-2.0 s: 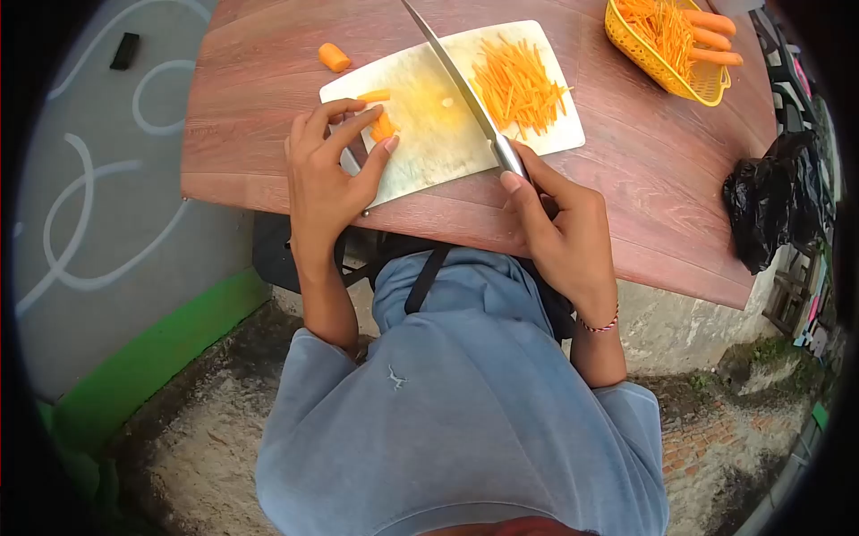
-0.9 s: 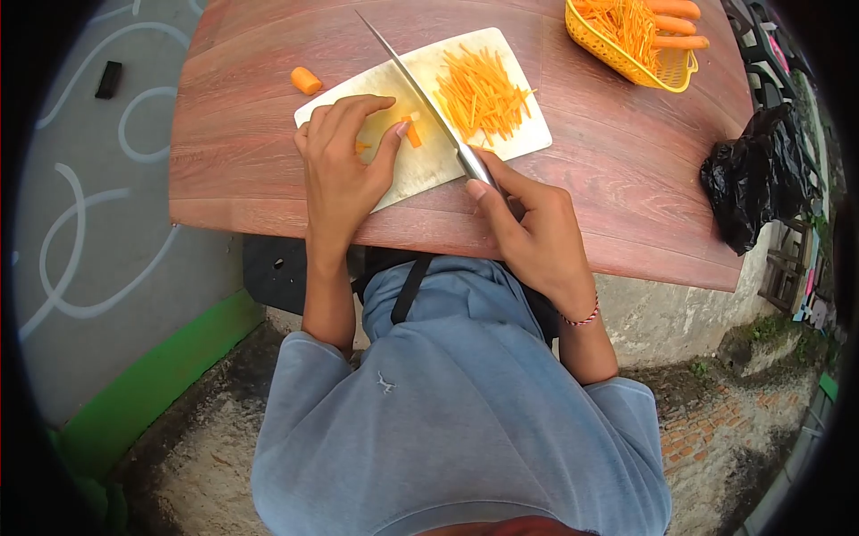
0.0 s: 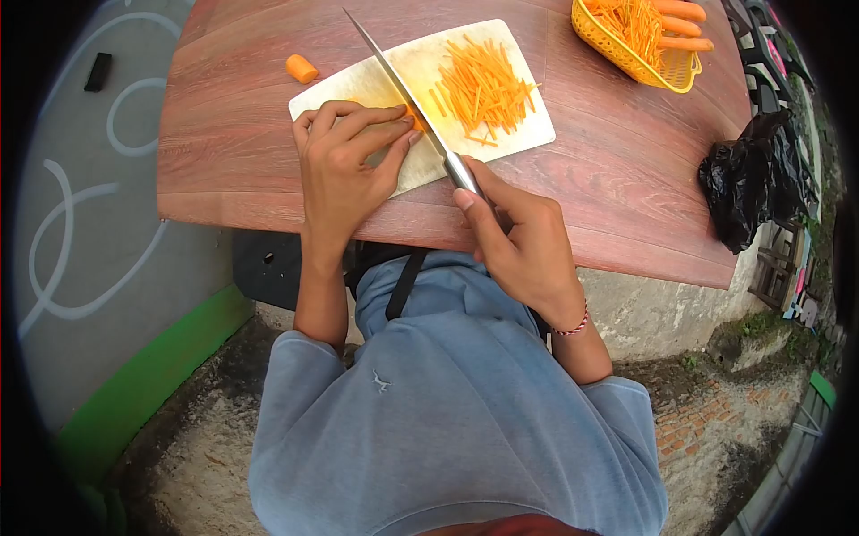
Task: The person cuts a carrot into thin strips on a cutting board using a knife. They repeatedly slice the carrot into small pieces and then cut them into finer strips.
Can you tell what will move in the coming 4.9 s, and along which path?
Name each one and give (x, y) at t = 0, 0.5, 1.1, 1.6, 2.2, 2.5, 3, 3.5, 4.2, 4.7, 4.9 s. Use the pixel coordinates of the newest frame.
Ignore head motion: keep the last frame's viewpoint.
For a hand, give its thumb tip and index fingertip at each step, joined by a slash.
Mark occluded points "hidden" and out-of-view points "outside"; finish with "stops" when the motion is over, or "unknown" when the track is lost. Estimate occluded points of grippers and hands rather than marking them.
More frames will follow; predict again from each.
steel kitchen knife: (435, 137) (428, 143) (450, 118) (429, 138) (425, 120) (435, 123) (430, 143) (428, 124) (428, 137) (407, 113) (431, 126)
right hand: (458, 200)/(461, 169) (445, 206)/(454, 170) (474, 173)/(475, 149) (453, 199)/(457, 167) (448, 177)/(455, 147) (461, 183)/(465, 156) (449, 204)/(459, 171) (453, 183)/(460, 153) (451, 200)/(459, 166) (428, 168)/(435, 137) (461, 181)/(464, 155)

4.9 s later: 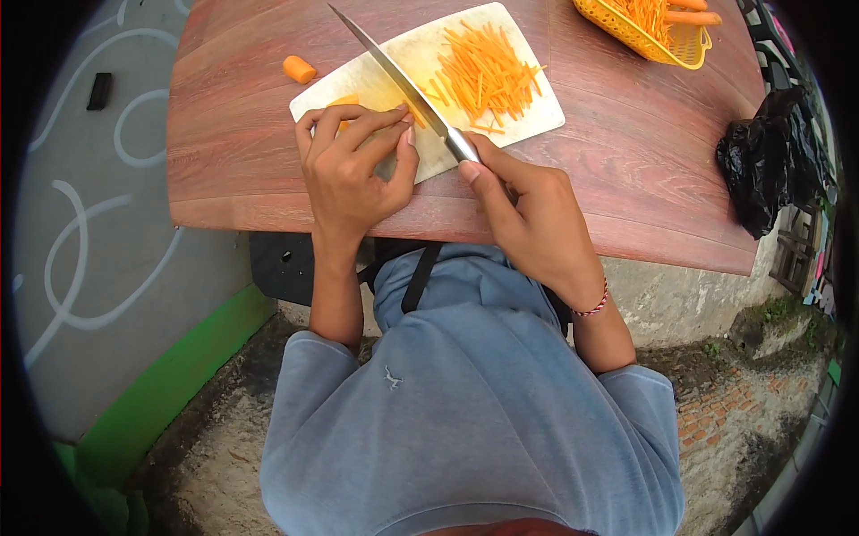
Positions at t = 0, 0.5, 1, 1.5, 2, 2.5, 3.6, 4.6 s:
left hand: (404, 136)/(406, 126) (404, 137)/(406, 126) (401, 136)/(406, 128) (395, 131)/(402, 115) (405, 135)/(411, 109) (406, 135)/(406, 114) (419, 142)/(411, 123) (419, 140)/(412, 124)
right hand: (467, 172)/(469, 144) (456, 185)/(458, 156) (454, 192)/(456, 157) (466, 191)/(466, 159) (468, 187)/(470, 157) (473, 183)/(475, 152) (467, 180)/(468, 147) (454, 181)/(460, 148)

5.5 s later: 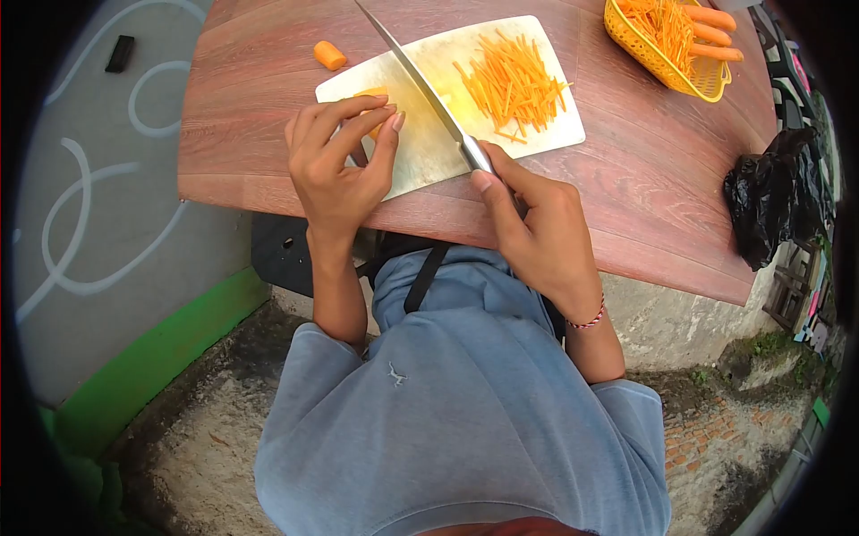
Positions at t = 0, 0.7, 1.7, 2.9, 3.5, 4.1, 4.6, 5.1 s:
steel kitchen knife: (451, 123) (483, 110) (480, 112) (484, 113) (457, 124) (470, 119) (454, 117) (452, 121)
flat carrot slice: hidden hidden (392, 123) (392, 123) (387, 120) (435, 119) stops
left hand: (396, 127)/(393, 110) (383, 138)/(381, 117) (665, 2)/(674, 9) (390, 75)/(379, 45) (386, 137)/(352, 125) (431, 117)/(418, 103) (433, 128)/(428, 109) (437, 135)/(430, 120)
right hand: (481, 179)/(484, 152) (504, 167)/(510, 137) (504, 177)/(507, 141) (505, 196)/(517, 146) (484, 199)/(493, 157) (492, 185)/(500, 149) (478, 180)/(481, 137) (481, 185)/(480, 138)

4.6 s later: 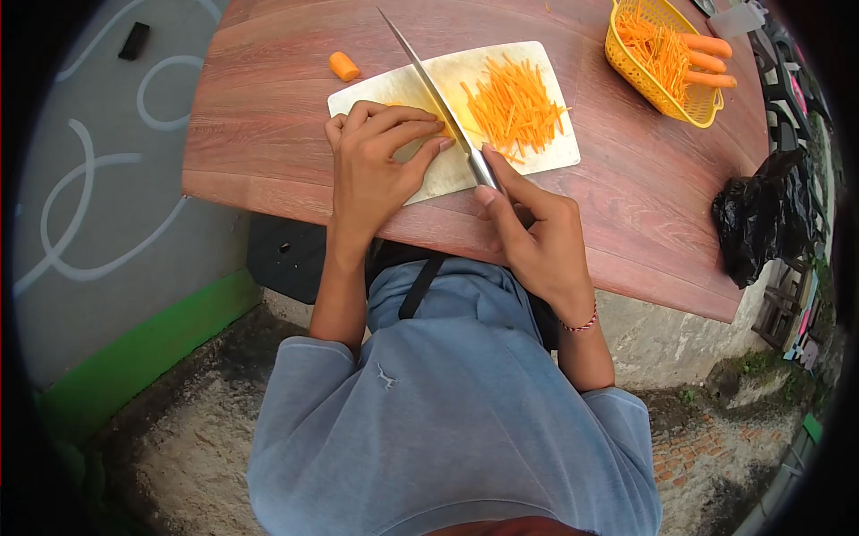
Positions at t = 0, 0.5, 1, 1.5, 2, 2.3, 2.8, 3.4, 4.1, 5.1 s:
steel kitchen knife: (460, 135) (458, 139) (457, 142) (440, 118) (461, 138) (456, 146) (431, 115) (456, 140) (444, 127) (464, 134)
left hand: (439, 144)/(436, 126) (442, 151)/(437, 136) (438, 161)/(437, 136) (439, 158)/(436, 138) (440, 160)/(434, 138) (440, 161)/(433, 139) (439, 162)/(435, 141) (434, 160)/(433, 139) (438, 161)/(435, 139) (395, 154)/(377, 129)
right hand: (479, 195)/(484, 155) (482, 201)/(483, 157) (481, 202)/(479, 156) (460, 173)/(461, 136) (489, 195)/(489, 155) (480, 201)/(483, 163) (453, 170)/(451, 132) (483, 197)/(483, 160) (472, 176)/(468, 144) (484, 195)/(482, 159)

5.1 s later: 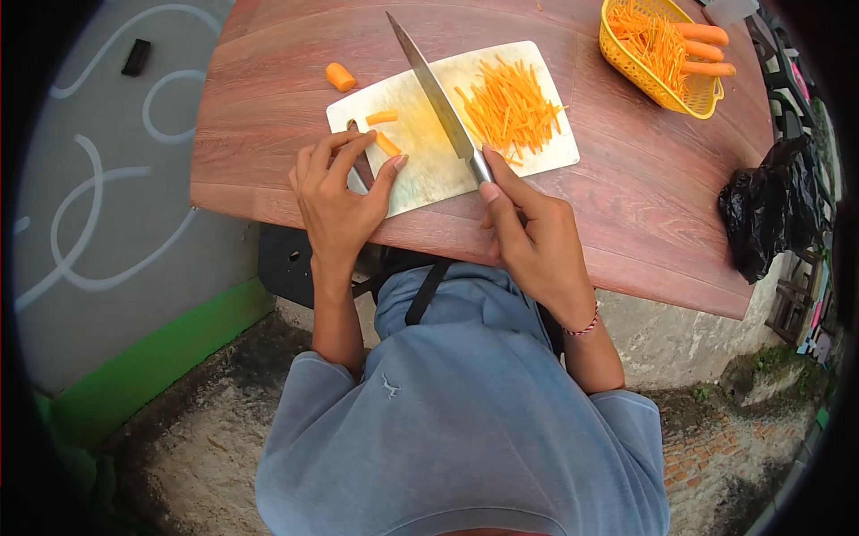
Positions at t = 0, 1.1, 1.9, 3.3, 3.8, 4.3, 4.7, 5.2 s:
steel kitchen knife: (459, 138) (467, 150) (455, 144) (457, 149) (451, 132) (460, 149) (457, 158) (449, 120)
flat carrot slice: (388, 146) (445, 154) (442, 146) (442, 138) stops
left hand: (393, 161)/(375, 137) (430, 166)/(422, 157) (432, 163)/(430, 148) (433, 152)/(433, 138) stops
right hand: (481, 198)/(479, 163) (485, 213)/(488, 173) (475, 203)/(477, 165) (483, 207)/(481, 166) (478, 182)/(476, 150) (485, 204)/(484, 169) (475, 216)/(477, 171) (472, 173)/(473, 145)

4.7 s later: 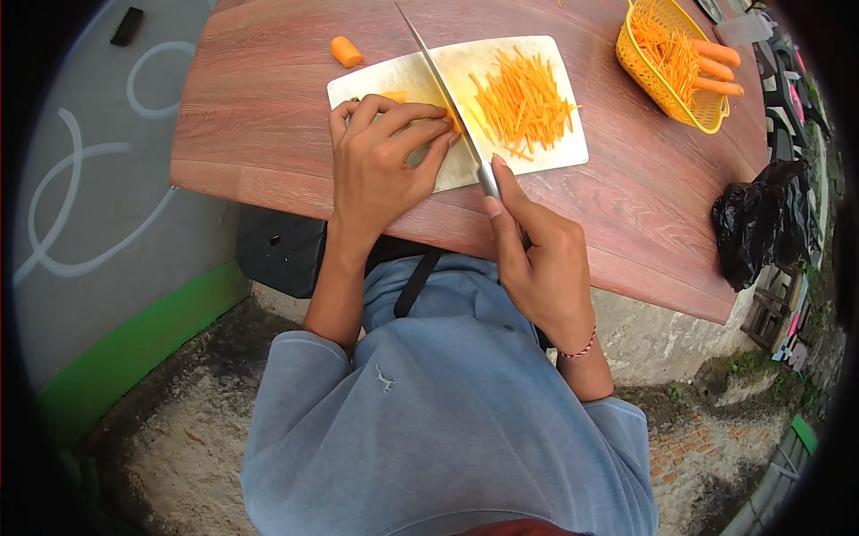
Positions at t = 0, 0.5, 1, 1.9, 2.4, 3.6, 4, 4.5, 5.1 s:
steel kitchen knife: (472, 147) (464, 107) (469, 138) (480, 126) (469, 146) (468, 148) (451, 110) (468, 128) (465, 151)
right hand: (487, 210)/(492, 164) (486, 165)/(485, 136) (488, 198)/(488, 151) (499, 184)/(501, 142) (483, 212)/(487, 165) (481, 213)/(484, 165) (461, 166)/(469, 121) (487, 184)/(489, 146) (473, 216)/(483, 161)

